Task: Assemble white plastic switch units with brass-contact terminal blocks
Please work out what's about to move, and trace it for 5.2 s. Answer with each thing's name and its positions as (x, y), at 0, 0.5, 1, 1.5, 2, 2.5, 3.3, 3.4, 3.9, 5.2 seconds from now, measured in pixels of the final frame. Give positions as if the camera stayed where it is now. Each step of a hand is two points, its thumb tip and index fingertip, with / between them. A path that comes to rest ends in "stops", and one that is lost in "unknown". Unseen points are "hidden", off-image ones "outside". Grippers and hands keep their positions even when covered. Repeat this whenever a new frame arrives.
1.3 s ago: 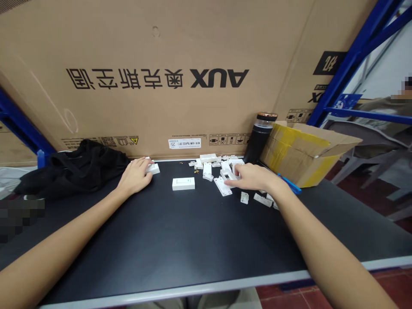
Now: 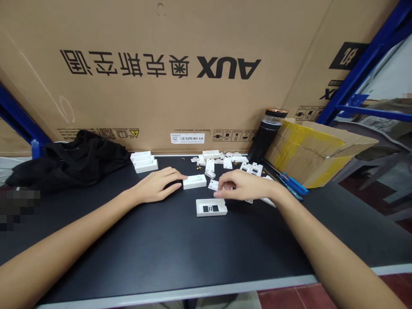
white open switch housing: (211, 207) (215, 213) (207, 205) (206, 183) (203, 177) (205, 173) (205, 180) (205, 178) (202, 180) (191, 186)
assembled white switch unit: (194, 181) (193, 173) stops
flat white backing plate: (214, 185) (223, 186) (220, 186) stops
small white terminal block: hidden hidden (248, 182) (248, 182) (248, 182) (248, 182) (248, 182) (248, 182) (247, 183) (244, 197)
small white terminal block: (249, 201) (249, 201) (249, 201) (249, 196) (249, 196) (242, 189) (234, 180) stops
left hand: (179, 185)/(187, 179) (204, 228)/(205, 217) (202, 214)/(191, 205) (202, 193)/(199, 196) (214, 191)/(213, 179) (218, 186)/(212, 183) (210, 180)/(207, 183) (208, 184)/(206, 182) (209, 173)/(204, 182) (215, 216)/(216, 215)
right hand: (216, 198)/(224, 196) (228, 193)/(231, 187) (242, 172)/(251, 178) (246, 205)/(246, 190) (250, 206)/(244, 194) (222, 174)/(232, 180) (242, 161)/(246, 168) (251, 159)/(253, 165) (245, 186)/(248, 184) (243, 167)/(240, 169)

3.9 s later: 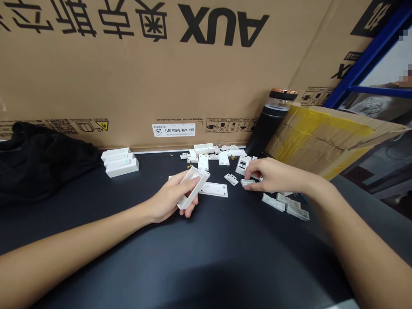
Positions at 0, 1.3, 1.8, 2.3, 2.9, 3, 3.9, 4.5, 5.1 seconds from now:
white open switch housing: (192, 188) (169, 190) stops
flat white backing plate: (214, 189) (214, 189) (214, 189) (214, 189) (214, 189) (214, 189) (204, 184) stops
small white terminal block: (248, 182) (248, 206) (248, 206) (248, 206) (248, 206) (248, 206) (247, 207) (222, 223) (220, 222)
small white terminal block: (231, 179) (231, 179) (231, 179) (231, 179) (231, 179) (232, 178) (225, 207) (220, 190) (220, 190)
small brass contact: hidden (235, 163) hidden hidden (245, 190) (245, 190) (245, 190) (242, 191) (239, 192)
left hand: (202, 176)/(197, 187) (212, 233)/(213, 231) (214, 246)/(222, 248) (214, 246)/(222, 247) (212, 225)/(219, 221) (212, 222)/(219, 213) (216, 222)/(224, 205) (223, 237)/(227, 214) (216, 226)/(216, 223)
right hand: (247, 187)/(250, 183) (242, 163)/(239, 165) (238, 163)/(239, 167) (239, 169)/(237, 172) (242, 184)/(241, 185) (239, 182)/(241, 185) (243, 210)/(237, 195) (241, 201)/(240, 191) (244, 196)/(247, 196)

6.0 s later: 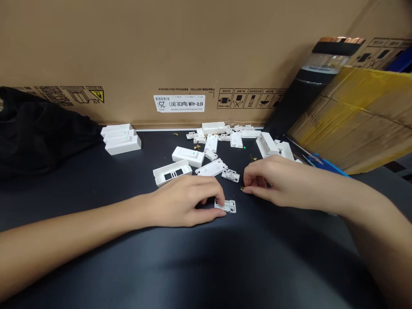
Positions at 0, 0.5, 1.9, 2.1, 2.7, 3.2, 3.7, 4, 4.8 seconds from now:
small white terminal block: (225, 206) (225, 204) (229, 225) (229, 221) (226, 217) (222, 221) (233, 210) stops
small brass contact: (243, 189) (244, 197) (237, 210) (235, 213) (229, 213) (222, 215) hidden hidden (222, 207)
small brass contact: (254, 159) (254, 159) (254, 159) (254, 159) (254, 159) (254, 159) (254, 163) (249, 172) (239, 197)
left hand: (223, 214)/(221, 207) (215, 211)/(222, 201) (220, 226)/(220, 223) (219, 229)/(218, 218) (222, 236)/(221, 215) (212, 213)/(230, 215) (221, 214)/(218, 210) (221, 212)/(216, 210) (220, 212)/(220, 202)
right hand: (250, 189)/(254, 195) (255, 198)/(248, 204) (251, 209)/(256, 217) (250, 212)/(251, 221) (249, 199)/(257, 206) (259, 159)/(254, 157) (256, 164)/(259, 168) (253, 174)/(256, 177) (251, 197)/(251, 203)

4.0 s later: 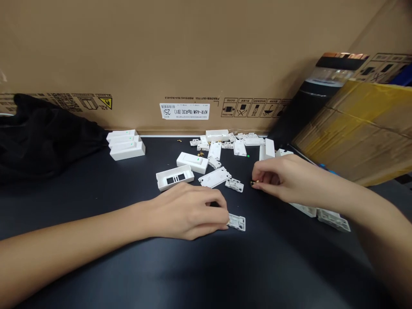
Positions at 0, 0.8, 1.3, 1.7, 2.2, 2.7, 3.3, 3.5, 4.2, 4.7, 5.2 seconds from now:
small brass contact: (254, 182) (244, 209) (236, 216) (236, 215) (236, 215) (236, 215) (239, 217) stops
left hand: (225, 224)/(219, 222) (223, 224)/(224, 214) (224, 223)/(224, 215) (223, 224)/(225, 214) (225, 224)/(231, 220) stops
right hand: (258, 185)/(261, 188) (256, 210)/(256, 216) (246, 214)/(251, 223) unknown

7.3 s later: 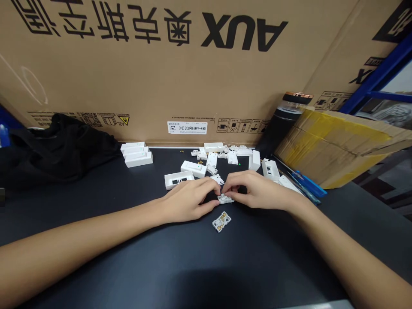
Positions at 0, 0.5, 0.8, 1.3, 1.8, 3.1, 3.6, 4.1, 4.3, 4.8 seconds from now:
small brass contact: hidden hidden hidden hidden hidden hidden (214, 154) (210, 156) (212, 154) (232, 187)
left hand: (217, 203)/(217, 195) (216, 200)/(219, 196) (215, 199)/(216, 199) (214, 202)/(224, 203) (217, 202)/(221, 198) (216, 202)/(222, 198) (215, 202)/(219, 200) (215, 205)/(220, 205) (217, 203)/(218, 204) (215, 198)/(215, 200)
right hand: (227, 195)/(224, 199) (243, 168)/(239, 166) (227, 164)/(218, 164) (187, 151)/(182, 156) (213, 163)/(202, 170) (238, 152)/(231, 153) (221, 153)/(216, 155) (221, 156)/(214, 160) (223, 155)/(218, 159) (238, 189)/(234, 192)

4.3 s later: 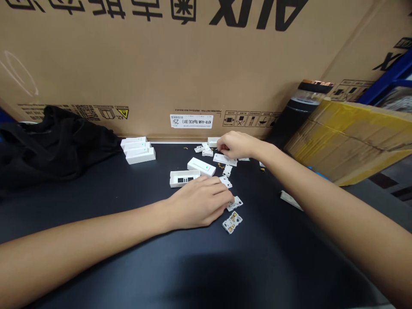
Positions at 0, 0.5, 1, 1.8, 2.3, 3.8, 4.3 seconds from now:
small brass contact: (219, 149) (243, 185) (242, 184) (242, 184) (242, 184) hidden hidden
left hand: (228, 203)/(227, 203) (224, 197)/(224, 198) (220, 196)/(229, 196) (233, 208)/(236, 200) (230, 212)/(231, 209) (227, 191)/(227, 188) (225, 191)/(224, 191)
right hand: (230, 151)/(225, 155) (249, 186)/(244, 189) (257, 161)/(252, 162) (239, 153)/(234, 157) (223, 148)/(215, 151) (227, 189)/(230, 182) (235, 190)/(233, 189)

